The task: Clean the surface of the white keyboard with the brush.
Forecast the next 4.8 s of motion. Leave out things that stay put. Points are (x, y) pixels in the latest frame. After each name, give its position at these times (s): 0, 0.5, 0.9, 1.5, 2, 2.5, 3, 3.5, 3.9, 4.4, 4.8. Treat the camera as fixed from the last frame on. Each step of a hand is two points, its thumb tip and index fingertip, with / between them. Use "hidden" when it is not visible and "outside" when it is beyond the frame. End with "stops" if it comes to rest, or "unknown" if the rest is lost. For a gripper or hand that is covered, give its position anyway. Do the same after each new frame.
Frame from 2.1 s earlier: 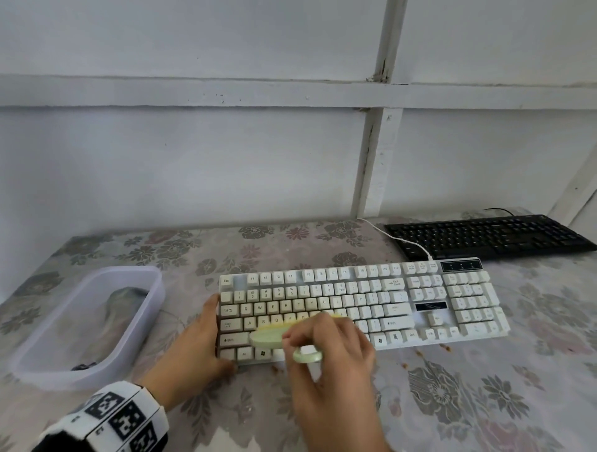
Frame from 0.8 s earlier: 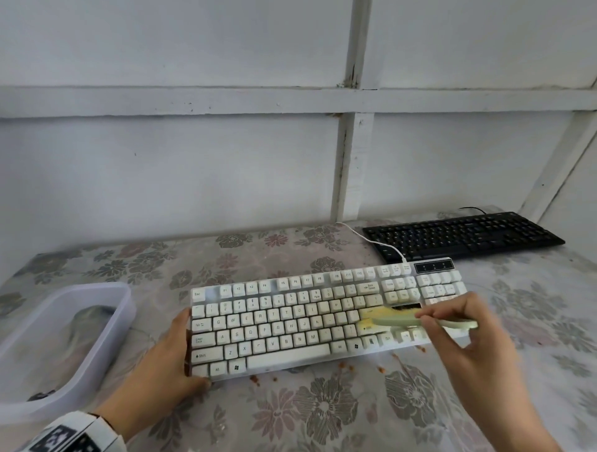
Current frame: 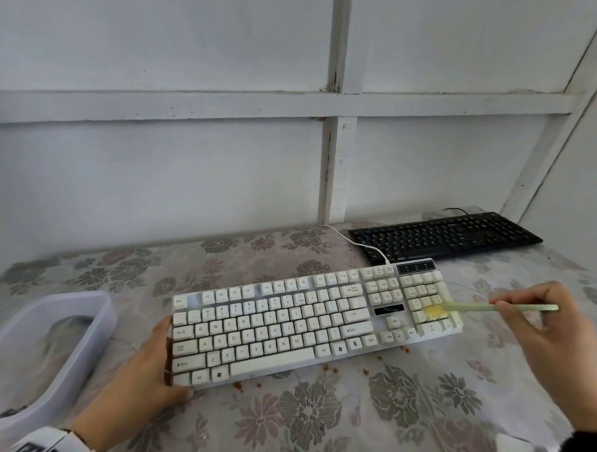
green hand brush with yellow bristles: (471, 308) (480, 301) (217, 377) (214, 382) (265, 363) (340, 343) (381, 335) (421, 330) (460, 323) (301, 349) (217, 397)
left hand: (195, 392)/(195, 315) (196, 393)/(197, 317) (217, 386)/(200, 316) (215, 385)/(199, 313) (199, 389)/(198, 321) (198, 390)/(197, 315) (197, 389)/(198, 315) (204, 398)/(198, 312) (201, 399)/(196, 313) (203, 393)/(202, 320) (216, 388)/(200, 314)
right hand: (496, 292)/(511, 296) (527, 300)/(517, 296) (215, 400)/(224, 384) (205, 414)/(215, 405) (279, 388)/(281, 374) (348, 353)/(351, 350) (396, 346)/(413, 351) (443, 332)/(457, 331) (479, 311)/(501, 314) (300, 364)/(309, 353) (187, 443)/(199, 426)

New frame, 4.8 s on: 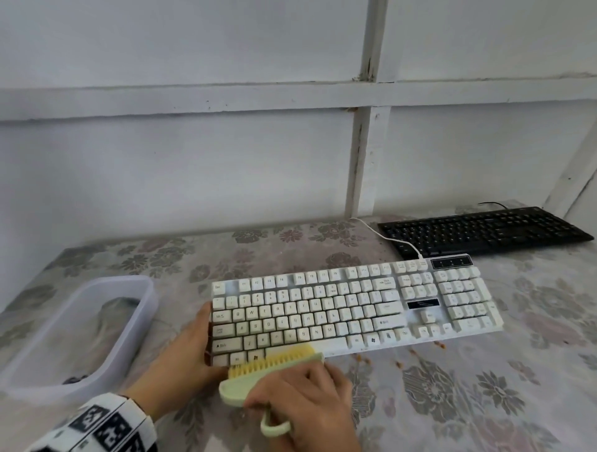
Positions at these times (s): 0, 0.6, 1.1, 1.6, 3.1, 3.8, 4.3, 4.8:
green hand brush with yellow bristles: (261, 377) (323, 359) (391, 345) (391, 357) (359, 371) (453, 343) (485, 341) (455, 345)
left hand: (254, 370)/(238, 300) (233, 373)/(236, 303) (232, 376)/(234, 299) (236, 374)/(237, 302) (232, 373)/(235, 307) (235, 378)/(236, 302) stops
right hand: (235, 418)/(246, 403) (322, 390)/(320, 375) (402, 361)/(405, 352) (393, 380)/(400, 369) (360, 403)/(361, 387) (470, 357)/(475, 352) (499, 356)/(510, 355) (472, 359)/(481, 354)

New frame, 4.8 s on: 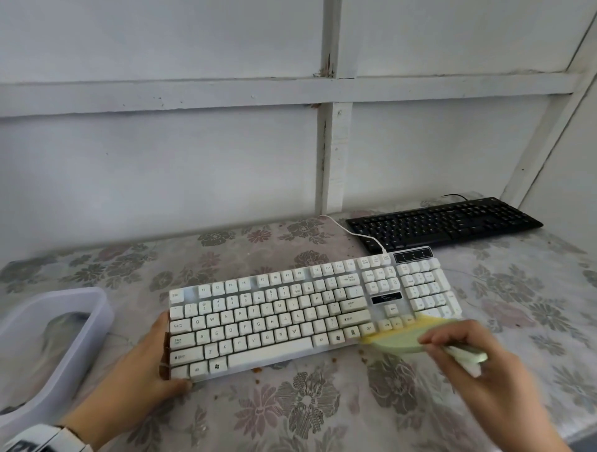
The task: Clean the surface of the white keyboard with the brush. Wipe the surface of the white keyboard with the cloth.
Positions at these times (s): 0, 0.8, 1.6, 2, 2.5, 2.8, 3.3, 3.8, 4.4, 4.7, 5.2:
green hand brush with yellow bristles: (410, 338) (450, 330) (490, 317) (481, 307) (475, 288) (458, 280) (186, 271) outside (7, 343) (10, 341) outside
rolled grey cloth: (52, 350) (52, 350) (52, 350) (52, 350) (52, 350) (52, 350) (52, 350) (52, 350) (52, 350) (54, 378) (61, 357)
left hand: (195, 391)/(194, 305) (191, 394)/(200, 313) (192, 398)/(202, 321) (192, 386)/(213, 324) (194, 378)/(203, 334) (195, 354)/(183, 307) (36, 370)/(17, 311) outside outside outside outside
right hand: (427, 351)/(433, 346) (463, 340)/(469, 332) (513, 339)/(509, 322) (517, 340)/(502, 319) (507, 303)/(488, 289) (488, 286)/(467, 275) (200, 279)/(179, 262) (5, 333)/outside (33, 356)/(43, 315) (43, 358)/(75, 311) (63, 308)/(67, 296)

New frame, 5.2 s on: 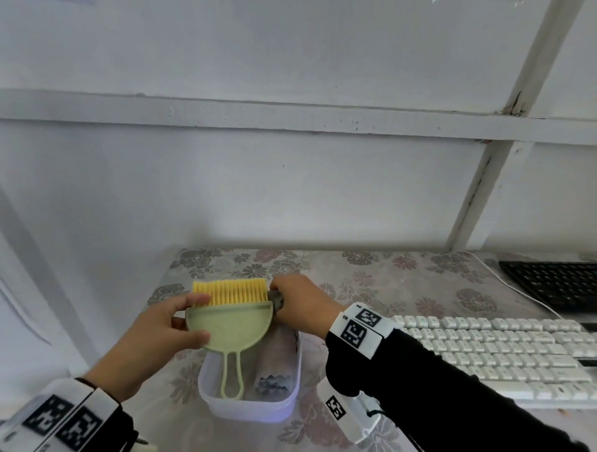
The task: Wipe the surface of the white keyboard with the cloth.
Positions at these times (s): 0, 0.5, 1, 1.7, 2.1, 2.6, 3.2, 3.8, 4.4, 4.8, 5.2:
green hand brush with yellow bristles: (231, 322) (239, 332) stops
rolled grey cloth: (278, 352) (370, 304) (456, 338) (449, 335) (416, 339) (508, 338) outside outside (432, 336) (454, 341) (577, 353)
white keyboard: (504, 358) (504, 358) (504, 358) (515, 362) (531, 343) (516, 362) (514, 362) (526, 364) (546, 353) (542, 356) (513, 364)
left hand: (208, 340)/(212, 301) (222, 337)/(231, 301) (389, 333)/(378, 286) (425, 402)/(374, 315) (429, 393)/(380, 308) (440, 399)/(388, 317) (436, 399)/(388, 316) (440, 401)/(389, 317) (420, 395)/(383, 321) (419, 394)/(387, 324) (421, 401)/(386, 326)
right hand: (277, 305)/(272, 294) (375, 262)/(356, 256) (443, 304)/(436, 300) (417, 310)/(424, 313) (384, 311)/(388, 317) (467, 313)/(465, 321) (569, 302)/(549, 308) outside/(592, 324) (395, 309)/(397, 314) (418, 312)/(420, 318) (545, 321)/(515, 321)

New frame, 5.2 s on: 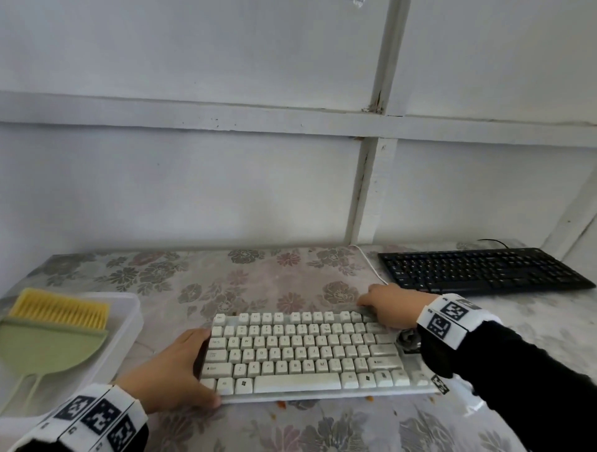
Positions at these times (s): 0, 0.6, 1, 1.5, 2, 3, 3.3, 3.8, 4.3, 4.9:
rolled grey cloth: (405, 337) (315, 327) (235, 325) (297, 322) (301, 333) (381, 344) (293, 349) (346, 338) (404, 338) (424, 336)
white keyboard: (343, 352) (331, 355) (358, 340) (345, 353) (333, 353) (343, 353) stops
left hand: (227, 398)/(225, 324) (227, 396)/(225, 325) (227, 395)/(223, 326) (227, 396)/(221, 327) (227, 397)/(222, 328) (226, 398)/(220, 326) (225, 403)/(220, 330) (226, 400)/(222, 330) (224, 404)/(222, 333) (225, 421)/(223, 334)
right hand: (381, 309)/(363, 311) (268, 309)/(272, 308) (255, 319)/(236, 321) (316, 317)/(300, 328) (264, 306)/(272, 315) (358, 311)/(358, 324) (250, 319)/(258, 327) (326, 316)/(333, 331) (393, 312)/(383, 318) (423, 316)/(398, 317)

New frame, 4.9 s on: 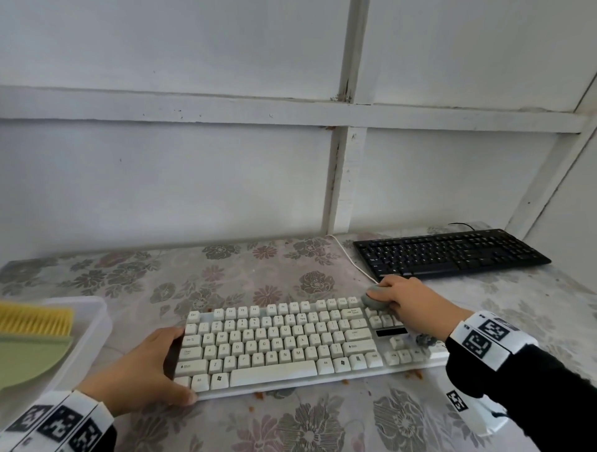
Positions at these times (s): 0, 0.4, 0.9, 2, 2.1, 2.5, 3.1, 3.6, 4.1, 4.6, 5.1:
rolled grey cloth: (396, 319) (441, 321) (390, 315) (363, 312) (378, 311) (450, 313) (191, 332) (260, 327) (202, 335) (312, 342) (291, 325)
left hand: (199, 417)/(198, 331) (201, 418)/(200, 333) (199, 402)/(197, 329) (200, 411)/(199, 333) (198, 412)/(199, 333) (200, 403)/(199, 332) stops
right hand: (395, 299)/(372, 302) (425, 294)/(414, 300) (399, 300)/(375, 304) (370, 296)/(356, 310) (385, 296)/(367, 307) (443, 291)/(439, 304) (211, 333)/(203, 340) (275, 323)/(264, 342) (219, 334)/(207, 345) (301, 312)/(299, 328) (309, 324)/(290, 333)

